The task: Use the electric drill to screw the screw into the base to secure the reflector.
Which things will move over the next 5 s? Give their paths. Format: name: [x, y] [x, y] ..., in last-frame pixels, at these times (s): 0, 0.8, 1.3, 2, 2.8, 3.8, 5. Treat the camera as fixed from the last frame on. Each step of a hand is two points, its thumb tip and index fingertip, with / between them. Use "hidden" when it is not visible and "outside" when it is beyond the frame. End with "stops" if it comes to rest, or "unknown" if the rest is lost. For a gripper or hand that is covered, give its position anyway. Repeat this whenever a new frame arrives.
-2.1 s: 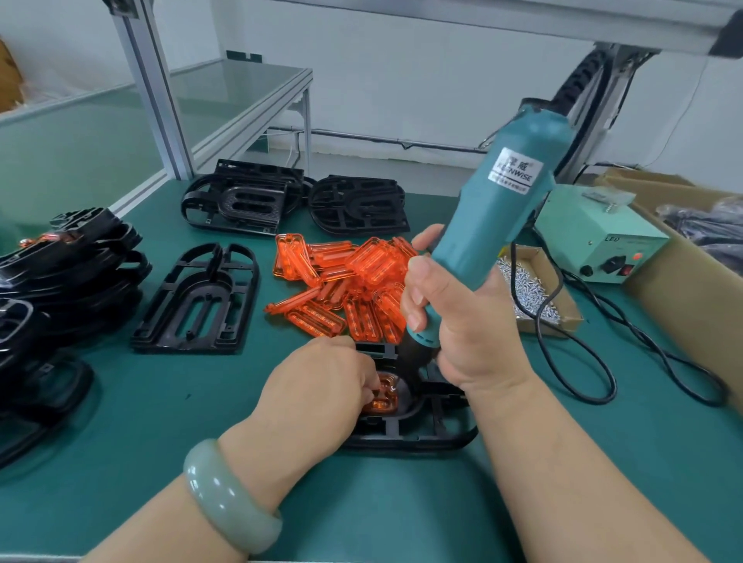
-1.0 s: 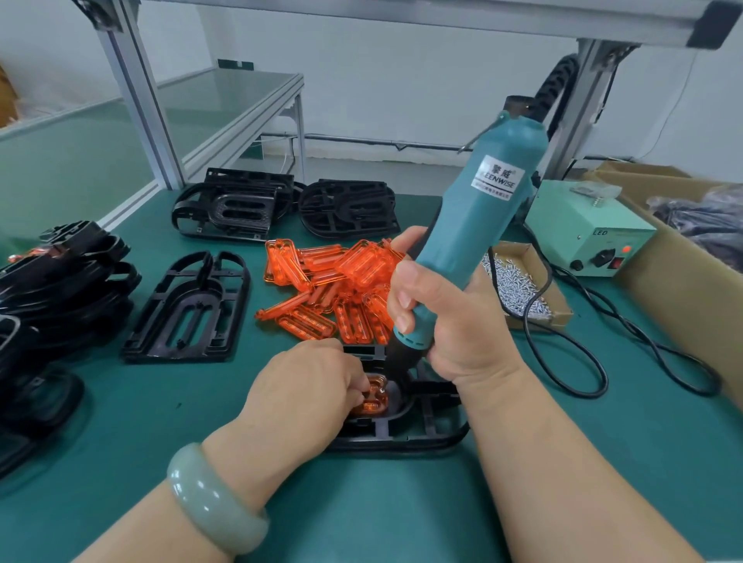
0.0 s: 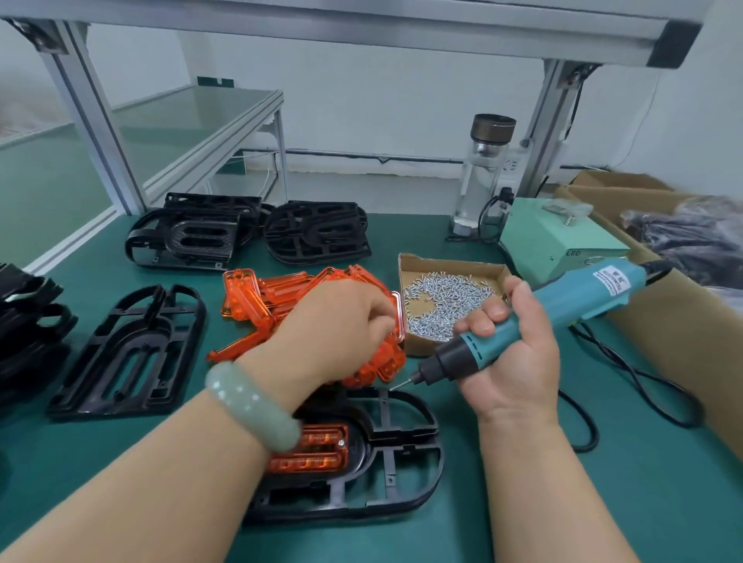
teal electric drill: [540, 316] [528, 316] [524, 319] [529, 329] [513, 366] hidden [534, 364]
left hand: [391, 314]/[398, 315] [439, 296]/[443, 302] [446, 277]/[455, 267] [342, 322]/[350, 312] [311, 429]/[332, 424] [315, 427]/[339, 419] [259, 423]/[266, 404]
right hand: [511, 280]/[507, 282] [500, 282]/[497, 284] [501, 284]/[498, 285] [520, 289]/[511, 291] [515, 312]/[505, 317] unknown

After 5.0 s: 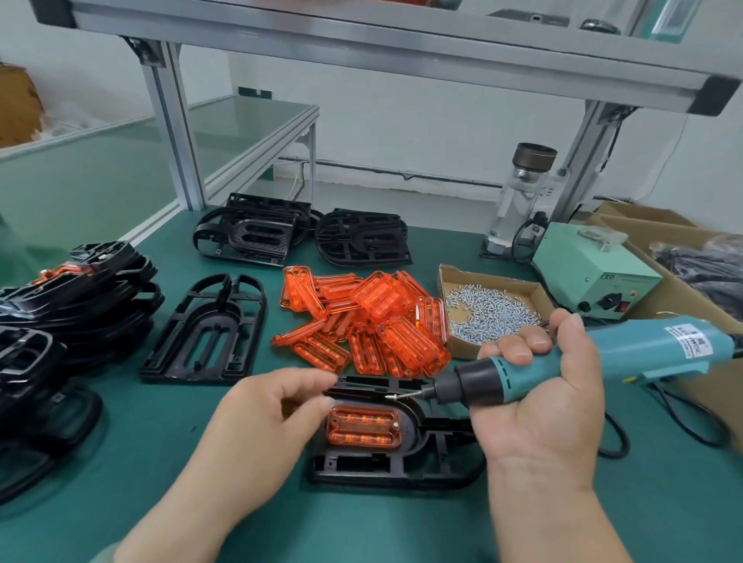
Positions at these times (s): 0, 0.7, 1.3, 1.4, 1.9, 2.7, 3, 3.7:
teal electric drill: [586, 363] [526, 329] [490, 307] [485, 306] [455, 279] [431, 272] [439, 282] [449, 283]
orange reflector: [363, 427] [383, 433] stops
small silver screw: [392, 397] [369, 419] [355, 426] stops
left hand: [331, 397]/[341, 380] [364, 429]/[366, 388] [362, 431]/[367, 390] [363, 431]/[367, 390] [363, 430]/[367, 389] [362, 436]/[377, 406] [363, 433]/[373, 404] [363, 433]/[371, 402]
right hand: [564, 316]/[557, 338] [475, 298]/[483, 312] [431, 297]/[438, 299] [427, 296]/[434, 298] [387, 287]/[394, 280] [367, 298]/[371, 286] [371, 305]/[383, 301] [390, 291]/[394, 282]

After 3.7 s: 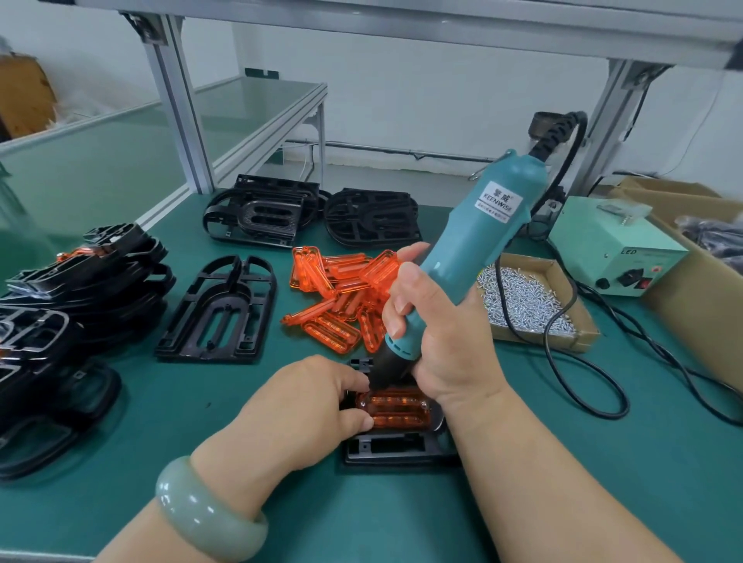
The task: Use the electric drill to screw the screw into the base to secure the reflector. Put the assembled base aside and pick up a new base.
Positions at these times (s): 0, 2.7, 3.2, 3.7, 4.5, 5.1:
teal electric drill: [459, 255] hidden hidden [559, 320] [550, 306] [543, 296]
black plastic base: [412, 420] outside [7, 357] [125, 254] stops
orange reflector: [395, 410] outside outside outside hidden hidden
black plastic base: [371, 216] [371, 216] [371, 216] [371, 216] [373, 206] [382, 185]
left hand: [374, 409]/[381, 379] outside/[16, 339] outside/[69, 265] [291, 271]/[321, 275] [403, 237]/[401, 223] [383, 206]/[383, 194]

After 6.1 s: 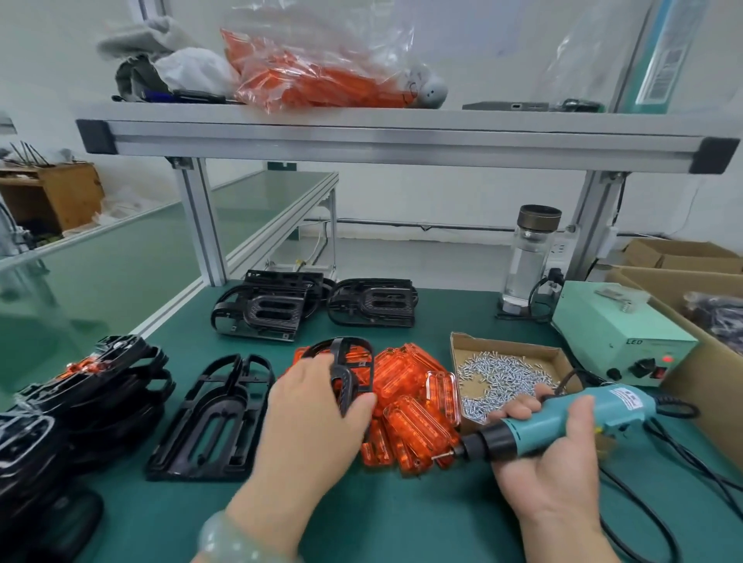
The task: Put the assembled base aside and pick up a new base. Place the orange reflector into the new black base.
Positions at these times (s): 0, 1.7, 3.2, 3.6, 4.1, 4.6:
teal electric drill: [557, 421] [600, 429] [591, 428] stops
black plastic base: [337, 377] [407, 561] [411, 554] stops
orange reflector: hidden [417, 430] [403, 418] [339, 408] [392, 415] [395, 433]
left hand: [373, 384]/[343, 354] [394, 471]/[414, 473] [434, 458]/[417, 389] [351, 418]/[353, 388] [411, 458]/[399, 384] [411, 472]/[403, 384]
right hand: [586, 388]/[546, 386] [633, 409]/[589, 395] [629, 401]/[580, 392] stops

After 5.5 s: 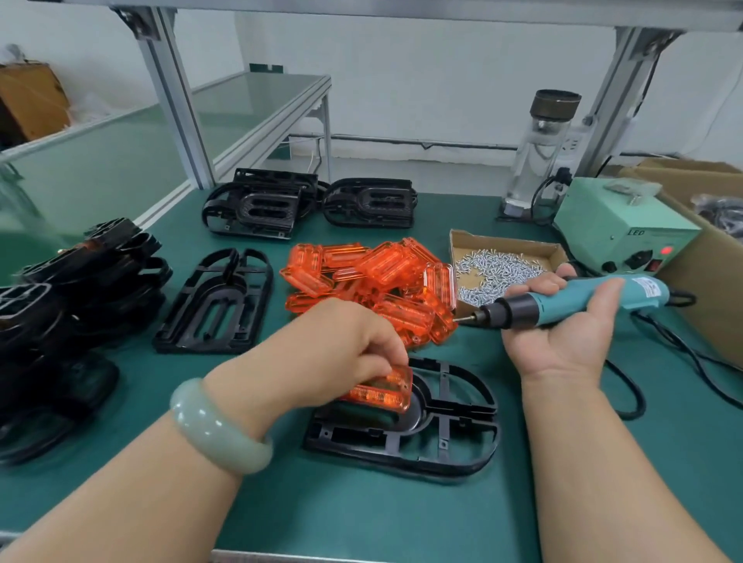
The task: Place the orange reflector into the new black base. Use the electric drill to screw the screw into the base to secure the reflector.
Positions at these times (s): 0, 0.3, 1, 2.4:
teal electric drill: [575, 300] [573, 300] [576, 302] [597, 299]
orange reflector: [374, 389] [377, 402] [378, 407] [401, 408]
left hand: [393, 364]/[409, 364] [403, 377]/[408, 372] [379, 389]/[405, 379] [479, 288]/[470, 284]
right hand: [611, 276]/[567, 272] [607, 274]/[564, 271] [609, 276]/[567, 272] [637, 271]/[594, 264]

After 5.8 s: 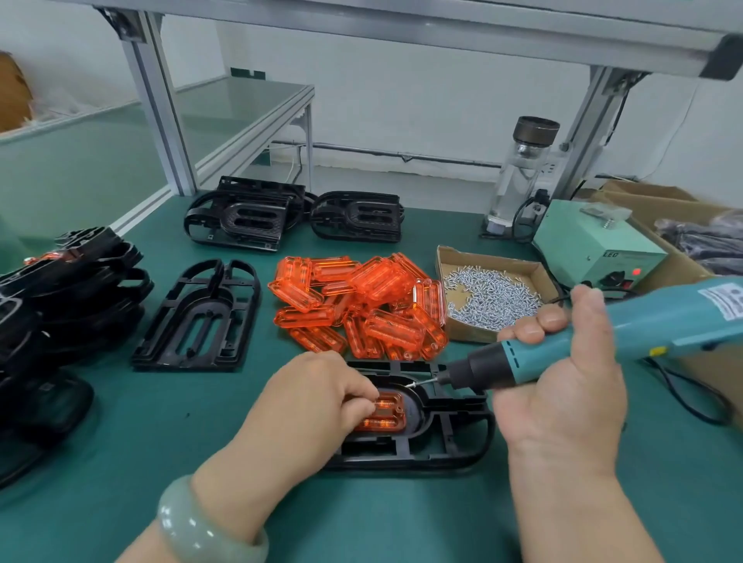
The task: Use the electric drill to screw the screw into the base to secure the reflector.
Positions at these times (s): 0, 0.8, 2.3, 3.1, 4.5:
teal electric drill: [615, 334] [568, 288] [502, 253] [568, 263] [571, 313]
black plastic base: [401, 418] [403, 419] [399, 419] [399, 418] [432, 429]
small silver screw: [411, 384] [406, 400] [396, 412] [397, 413] hidden
left hand: [378, 391]/[388, 391] [383, 396]/[395, 386] [385, 394]/[399, 386] [386, 396]/[398, 391] [462, 289]/[470, 293]
right hand: [583, 292]/[579, 306] [497, 279]/[508, 277] [422, 282]/[434, 283] [507, 250]/[506, 246] [568, 281]/[552, 281]

